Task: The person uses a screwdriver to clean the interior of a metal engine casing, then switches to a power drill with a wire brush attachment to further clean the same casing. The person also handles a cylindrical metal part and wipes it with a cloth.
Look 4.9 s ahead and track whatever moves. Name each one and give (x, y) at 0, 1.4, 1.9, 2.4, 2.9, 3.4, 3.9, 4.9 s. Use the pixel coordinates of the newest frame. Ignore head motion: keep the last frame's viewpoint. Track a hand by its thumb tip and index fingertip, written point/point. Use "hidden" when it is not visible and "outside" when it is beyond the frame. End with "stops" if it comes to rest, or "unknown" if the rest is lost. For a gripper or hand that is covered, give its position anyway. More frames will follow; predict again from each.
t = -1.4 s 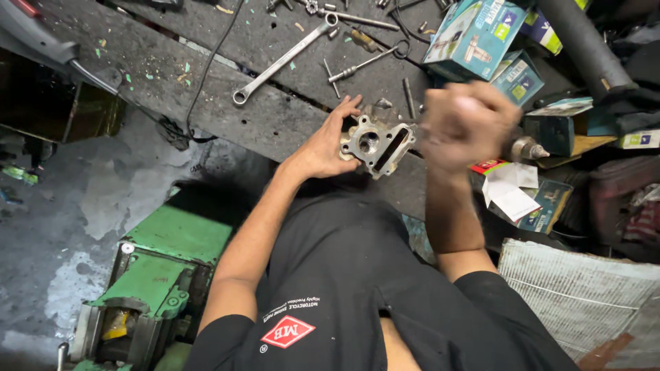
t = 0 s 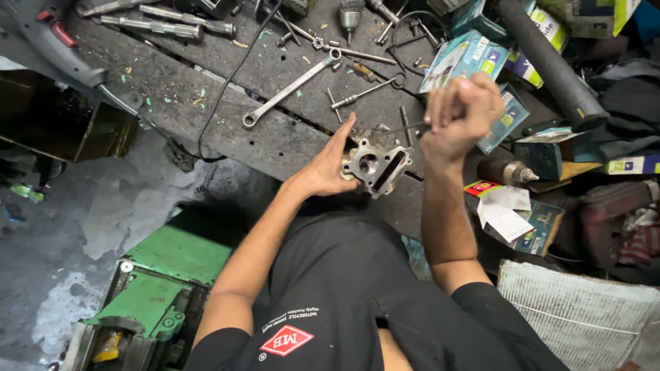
metal engine casing: (375, 165) (375, 159) (345, 119) (342, 101) (384, 140) (378, 129) (377, 135) (380, 141)
green-handled screwdriver: (425, 125) (372, 94) hidden hidden hidden (382, 131) (395, 136) (421, 146)
left hand: (355, 184)/(349, 117) (369, 176)/(346, 109) (360, 145)/(332, 74) (357, 129)/(340, 90) (372, 158)/(350, 130) (372, 156)/(345, 116) (369, 161)/(343, 120) (363, 165)/(340, 122)
right hand: (466, 85)/(462, 114) (378, 77)/(386, 94) unknown

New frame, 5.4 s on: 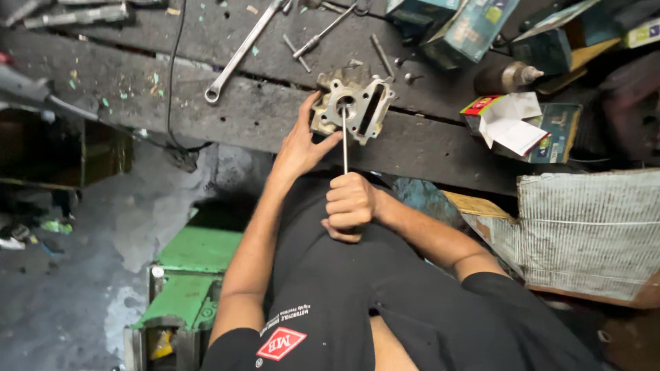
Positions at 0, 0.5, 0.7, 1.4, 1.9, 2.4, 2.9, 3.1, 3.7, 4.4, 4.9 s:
green-handled screwdriver: (345, 165) (420, 127) (406, 167) (389, 166) (390, 161) (391, 170) (388, 175) (389, 157) (392, 148) (381, 156) (397, 160)
right hand: (331, 217)/(354, 217) (435, 158)/(442, 169) (389, 228)/(407, 225) (356, 213)/(379, 217) (357, 214)/(384, 221) (370, 194)/(392, 207) (359, 226)/(390, 230) (357, 212)/(388, 217) (351, 207)/(385, 212) (361, 209)/(391, 213) (376, 205)/(405, 210)

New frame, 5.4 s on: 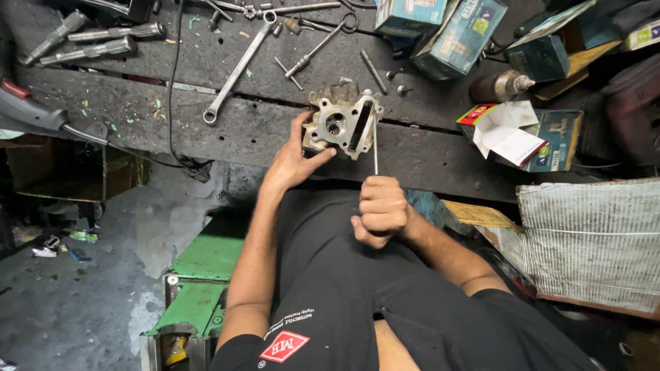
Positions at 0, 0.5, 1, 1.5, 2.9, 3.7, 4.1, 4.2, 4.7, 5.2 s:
metal engine casing: (343, 121) (343, 119) (342, 123) (347, 120) (348, 125) (349, 119) (350, 120) (348, 120) (366, 104) (366, 108)
green-handled screwdriver: (375, 165) (376, 152) (374, 158) (389, 159) (316, 198) (358, 150) (378, 115) (393, 127) (378, 89) (411, 61)
left hand: (333, 152)/(306, 109) (333, 152)/(307, 110) (332, 153)/(307, 110) (333, 152)/(307, 111) (331, 160)/(310, 111) (334, 151)/(309, 103) (336, 148)/(314, 107) (338, 147)/(315, 106) (348, 136)/(325, 96) (350, 144)/(326, 100)
right hand: (354, 208)/(381, 213) (352, 207)/(380, 212) (349, 203)/(376, 209) (375, 207)/(396, 212) (284, 242)/(300, 250) (368, 184)/(377, 191) (402, 93)/(399, 117) (395, 95)/(394, 104) (415, 48)/(416, 72) (421, 10)/(411, 50)

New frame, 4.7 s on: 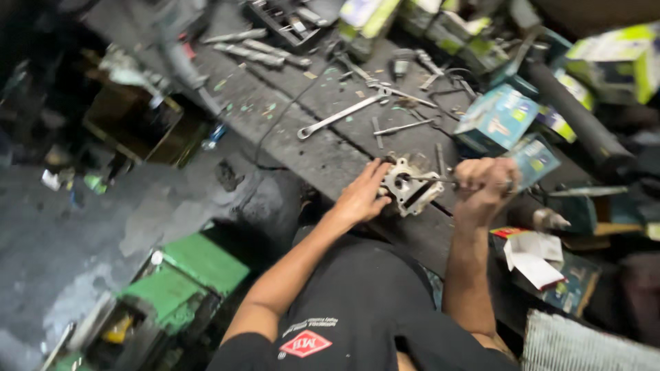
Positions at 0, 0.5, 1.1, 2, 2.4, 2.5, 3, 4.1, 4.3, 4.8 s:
metal engine casing: (410, 185) (413, 189) (393, 180) stops
green-handled screwdriver: (450, 180) (478, 175) (460, 9) hidden hidden hidden hidden hidden hidden hidden
grey power drill: (175, 41) (175, 41) (175, 41) (175, 41) outside outside (134, 15) (199, 97) (194, 65) (207, 60)
left hand: (387, 202)/(386, 164) (390, 208)/(390, 168) (301, 114)/(296, 102) (223, 51)/(220, 43) (188, 20)/outside (187, 18)/outside (175, 48)/outside (193, 95)/(168, 50) (200, 57)/(183, 29) (205, 47)/(198, 30)
right hand: (492, 168)/(481, 183) (503, 149)/(480, 168) (448, 6)/(457, 5) (472, 168)/(467, 167) (460, 204)/(454, 198) (461, 204)/(455, 197) (421, 208)/(412, 201) (220, 127)/(229, 110) (236, 63)/(248, 63) (267, 6)/(283, 6)

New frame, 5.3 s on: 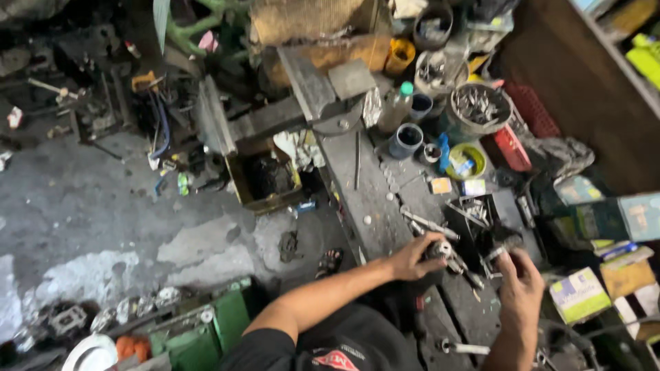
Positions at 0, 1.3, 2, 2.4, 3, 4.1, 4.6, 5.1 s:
grey power drill: (431, 264) (428, 269) (429, 275) (417, 276) (417, 285) (427, 288) (430, 288) (427, 294)
cylindrical metal drill attachment: (497, 253) (498, 274) (450, 245) (441, 243) (433, 242) (444, 241) (440, 229) (449, 227)
dark cloth rag: (501, 237) (474, 233) stops
left hand: (445, 265)/(445, 240) (456, 254)/(454, 234) (448, 250)/(451, 240) (440, 246)/(445, 242) (430, 247)/(440, 250) (436, 243)/(447, 256) (438, 235)/(449, 240) (446, 238)/(456, 245)
right hand: (502, 255)/(503, 247) (492, 278)/(490, 269) (470, 262)/(470, 253) (407, 302)/(419, 294) (411, 300)/(418, 296) (418, 294)/(436, 273) (420, 289)/(437, 266) (412, 290)/(432, 266)

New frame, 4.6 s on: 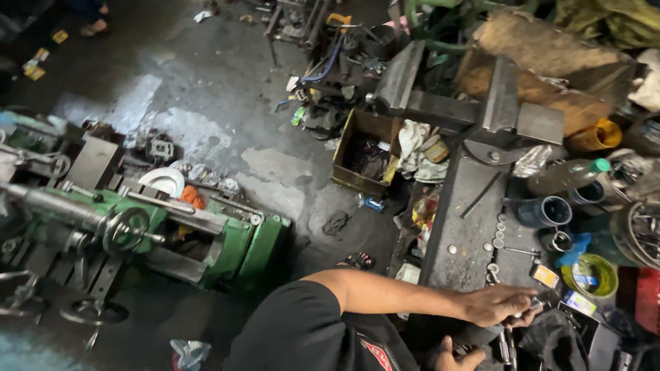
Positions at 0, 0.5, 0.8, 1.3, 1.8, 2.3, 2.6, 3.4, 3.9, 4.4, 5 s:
grey power drill: (481, 334) (482, 335) (488, 341) (487, 338) (483, 335) (483, 325) (473, 321) (472, 287) (474, 286) (477, 287) (470, 293)
cylindrical metal drill attachment: (542, 302) (551, 308) (559, 316) (540, 302) (521, 277) (506, 256) (506, 256) (506, 256) (500, 238) (556, 266) (540, 285)
left hand: (530, 304)/(530, 318) (534, 313)/(531, 328) (544, 323)/(547, 336) (540, 294)/(544, 305) (518, 310)/(532, 295) (519, 343)/(510, 334) (509, 330)/(497, 322) (495, 298)/(512, 277) (496, 295)/(507, 279) (508, 302)/(502, 293) (513, 305)/(505, 295)
right hand: (447, 328)/(479, 327) (450, 321)/(486, 322) (449, 324)/(491, 318) (457, 327)/(499, 327) (453, 326)/(493, 328) (440, 329)/(453, 331) (429, 329)/(440, 331) (501, 303)/(508, 302) (507, 256)/(518, 244) (545, 278)/(568, 268) (540, 293)/(556, 276)

